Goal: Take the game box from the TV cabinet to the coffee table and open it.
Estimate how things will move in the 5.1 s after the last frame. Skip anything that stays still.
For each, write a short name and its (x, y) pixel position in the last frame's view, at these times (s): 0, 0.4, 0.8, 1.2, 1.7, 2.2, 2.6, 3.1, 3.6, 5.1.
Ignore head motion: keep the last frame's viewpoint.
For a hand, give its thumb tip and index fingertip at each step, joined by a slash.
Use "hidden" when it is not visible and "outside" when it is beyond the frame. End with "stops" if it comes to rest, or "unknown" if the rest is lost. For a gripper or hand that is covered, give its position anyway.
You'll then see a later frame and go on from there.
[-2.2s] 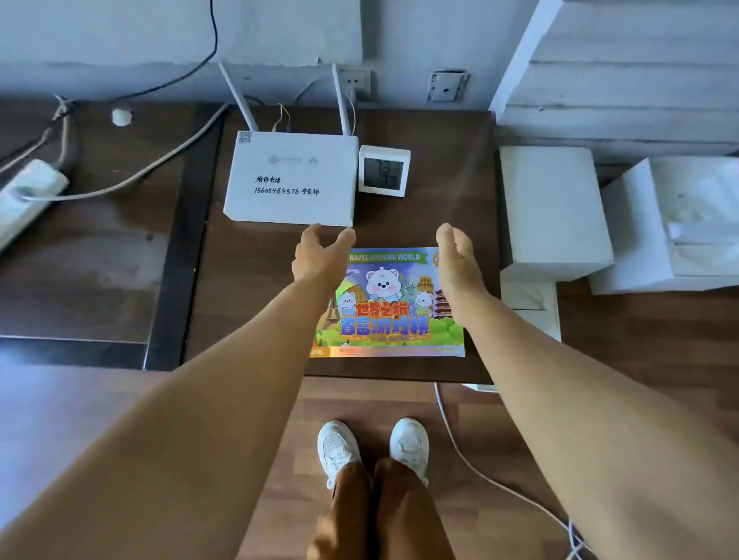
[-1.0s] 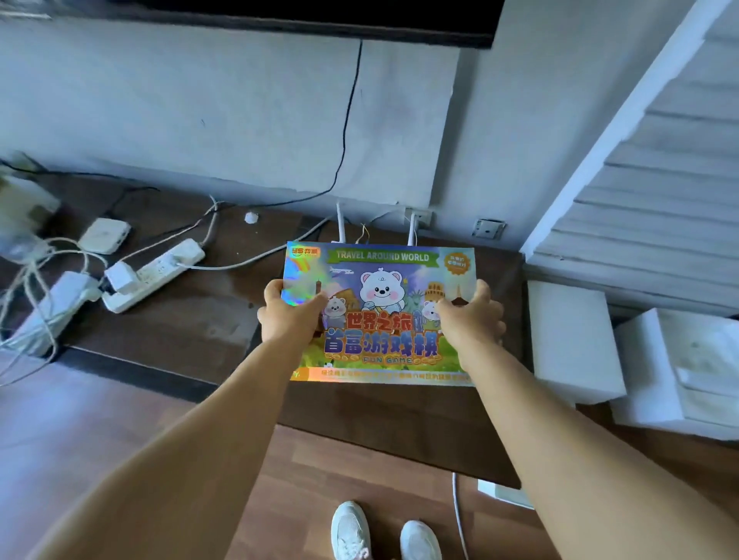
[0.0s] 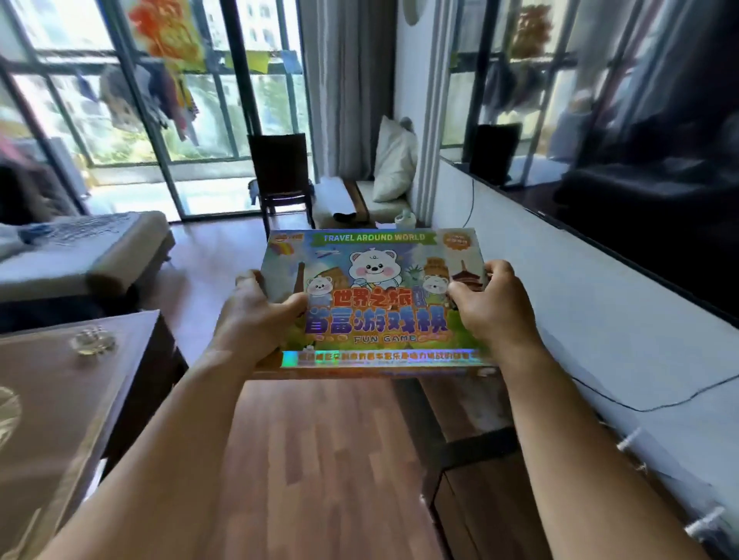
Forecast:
colorful game box: (375, 301) outside outside outside outside hidden outside outside outside outside
left hand: (307, 290)/(277, 282) outside unknown
right hand: (451, 277)/(477, 266) (47, 300)/(112, 282) outside outside outside outside outside outside outside outside

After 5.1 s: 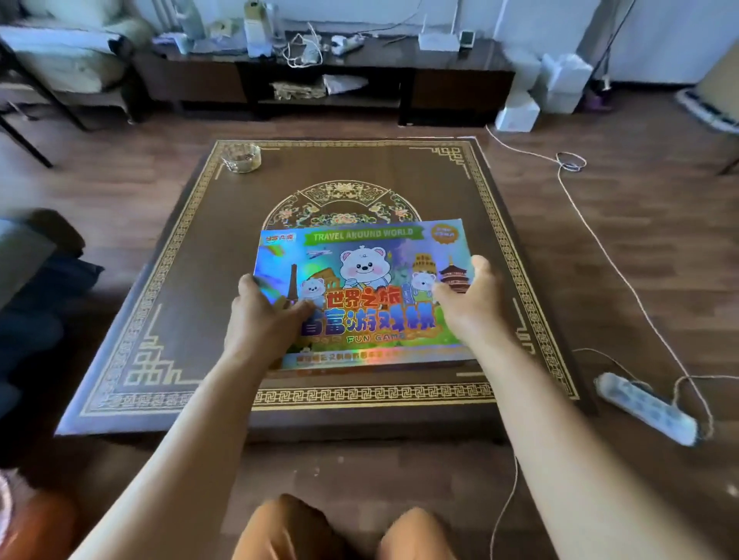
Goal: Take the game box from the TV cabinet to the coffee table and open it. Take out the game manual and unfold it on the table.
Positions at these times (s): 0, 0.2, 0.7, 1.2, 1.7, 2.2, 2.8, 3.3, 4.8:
colorful game box: (365, 293) (378, 330) (359, 428) (358, 370) (348, 351) (342, 344) (345, 342) (355, 335) (264, 335)
left hand: (310, 301)/(270, 286) (328, 333)/(287, 314) (308, 431)/(263, 409) (308, 366)/(274, 354) (298, 347)/(271, 336) (304, 339)/(276, 331) (292, 339)/(277, 348) (292, 323)/(281, 318) (343, 375)/(329, 322)
right hand: (432, 283)/(460, 261) (446, 325)/(474, 302) (460, 427)/(462, 398) (446, 360)/(439, 355) (436, 340)/(423, 350) (411, 335)/(414, 328) (423, 347)/(423, 351) (406, 336)/(406, 334) (460, 327)/(457, 318)

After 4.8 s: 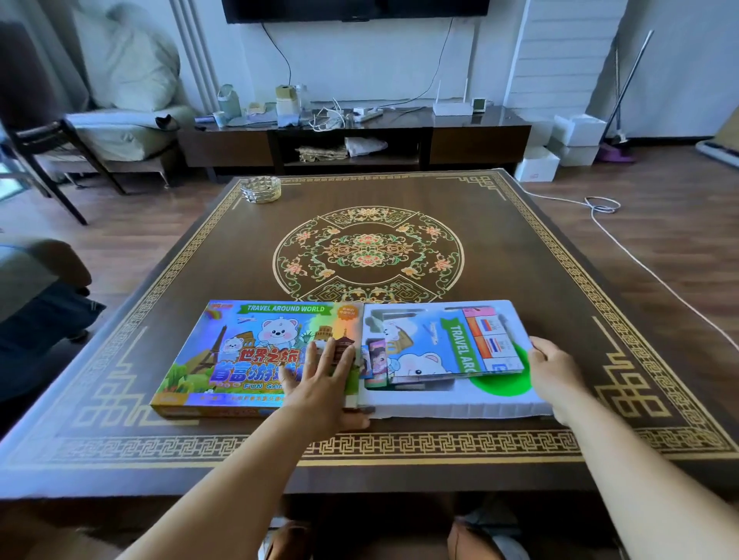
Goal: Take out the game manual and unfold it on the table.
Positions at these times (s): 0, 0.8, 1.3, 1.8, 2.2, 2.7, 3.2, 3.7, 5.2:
colorful game box: (263, 354) (257, 358) (260, 349) (234, 304) (255, 267) (431, 202) (415, 188) (386, 187) (228, 298)
white plastic game tray: (450, 359) (463, 360) stops
left hand: (372, 416)/(352, 341) (327, 373)/(285, 355) (314, 384)/(288, 413) (294, 354)/(294, 364) (303, 327)/(304, 336) (396, 314)/(384, 296) (396, 306)/(395, 286) (382, 296)/(384, 278) (324, 356)/(297, 331)
right hand: (535, 346)/(525, 337) (477, 344)/(477, 325) (342, 386)/(345, 361) (369, 381)/(358, 364) (380, 370)/(375, 361) (430, 354)/(432, 328) (432, 319)/(449, 291) (431, 317)/(434, 306) (341, 341)/(340, 317)

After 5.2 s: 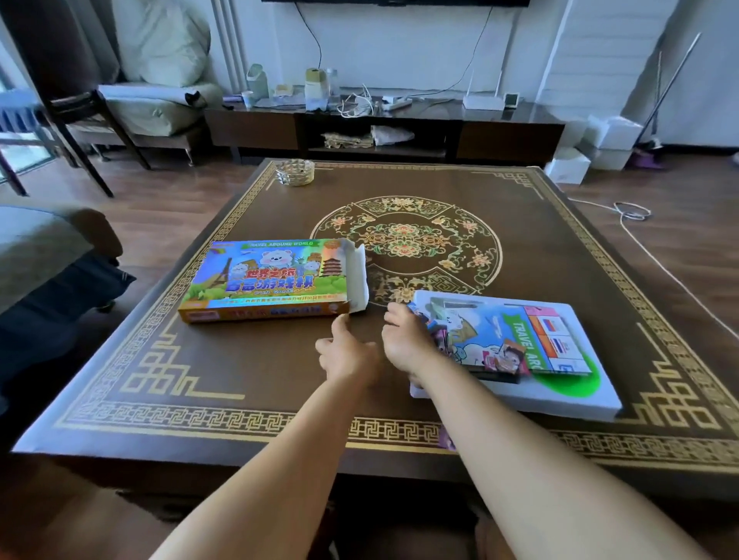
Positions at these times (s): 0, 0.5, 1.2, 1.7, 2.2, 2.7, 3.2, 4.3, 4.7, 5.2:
colorful game box: (271, 277) (271, 277) (271, 277) (271, 277) (271, 277) (271, 277) (271, 277) (271, 277) (271, 277) (280, 320)
white plastic game tray: (512, 353) (512, 353) (512, 353) (512, 353) (512, 353) (512, 353) (505, 354) (351, 277) (289, 267) (280, 280)
folded illustrated game manual sheet: (508, 338) (508, 338) (508, 338) (508, 338) (508, 338) (508, 338) (505, 339) (357, 265) (293, 252) (285, 266)
small purple character card: (446, 439) (446, 439) (446, 439) (465, 442) (458, 377) hidden hidden hidden hidden hidden
small pink character card: (502, 359) (491, 361) (498, 364) (497, 365) (502, 359) (447, 338) (472, 331) (297, 263) (233, 252) (218, 269)
left hand: (371, 342)/(343, 315) (424, 318)/(405, 303) (441, 333)/(440, 329) (474, 440)/(476, 416) (469, 378)/(461, 399) (417, 329)/(427, 340) (464, 337)/(449, 338) (291, 267)/(280, 272) (228, 261)/(219, 258) (215, 281)/(206, 275)
right hand: (390, 329)/(387, 305) (512, 344)/(506, 316) (499, 366)/(505, 336) (508, 354)/(508, 350) (513, 344)/(509, 335) (452, 322)/(461, 301) (564, 353)/(592, 343) (401, 276)/(416, 271) (336, 260)/(355, 247) (333, 277)/(353, 258)

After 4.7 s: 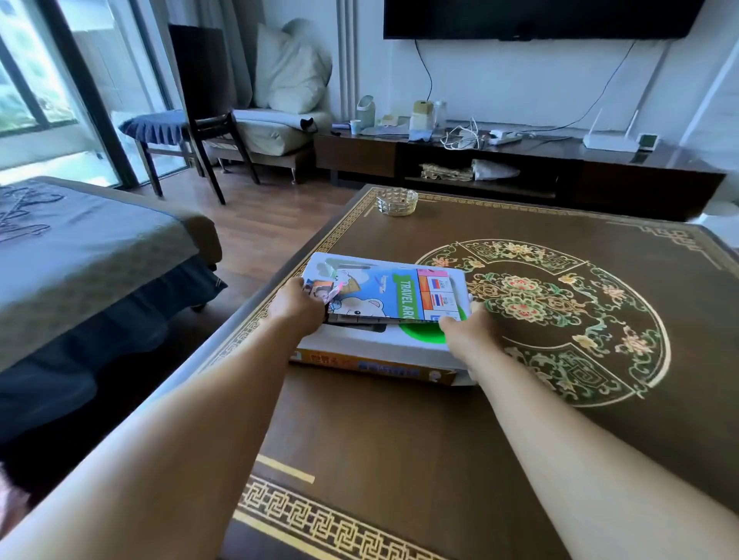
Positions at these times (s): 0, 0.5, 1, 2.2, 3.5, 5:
colorful game box: (375, 360) (365, 377) (339, 450) (322, 456) stops
white plastic game tray: (383, 314) (373, 329) (344, 384) (331, 384) stops
folded illustrated game manual sheet: (389, 294) (378, 310) (349, 364) (361, 372) (699, 477) (663, 497)
small pink character card: (327, 289) (310, 307) (273, 354) hidden (285, 384) (285, 384)
left hand: (318, 297)/(309, 290) (301, 317)/(292, 307) (254, 381)/(246, 339) (304, 393)/(304, 350) (652, 454)/(620, 481) (632, 536)/(641, 489)
right hand: (442, 316)/(464, 301) (435, 336)/(462, 315) (416, 403)/(441, 375) (421, 381)/(411, 382) (703, 439)/(651, 412) outside

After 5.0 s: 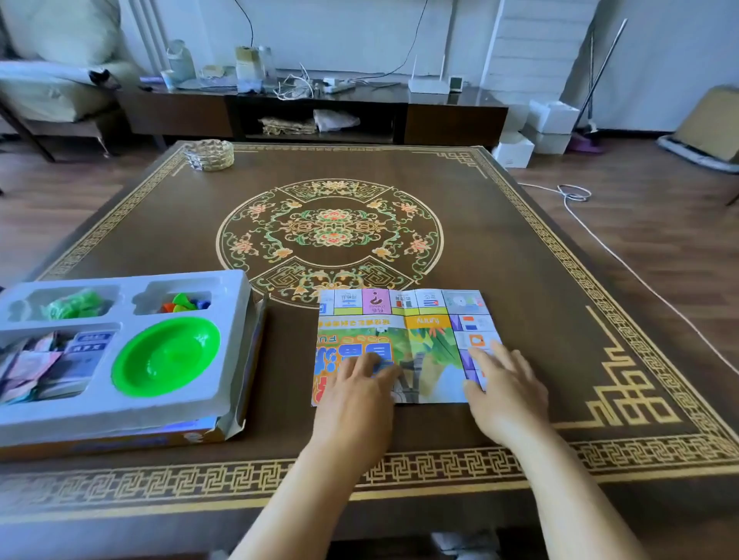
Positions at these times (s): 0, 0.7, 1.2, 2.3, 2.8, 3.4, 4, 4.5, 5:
folded illustrated game manual sheet: (406, 346) (441, 345) (440, 340) (414, 339) (444, 335) (476, 380) (435, 366) (432, 386) (432, 395)
left hand: (387, 382)/(396, 347) (361, 367)/(361, 374) (379, 359)/(392, 353) (440, 419)/(426, 362) (385, 378)/(399, 343) (413, 358)/(411, 318) (435, 486)/(414, 398) (409, 536)/(404, 433) (395, 526)/(386, 481)
right hand: (468, 372)/(474, 338) (385, 390)/(411, 343) (392, 357)/(396, 338) (495, 349)/(526, 320) (462, 380)/(469, 352) (471, 409)/(474, 371) (461, 444)/(464, 400) (421, 515)/(427, 425) (423, 537)/(419, 451)

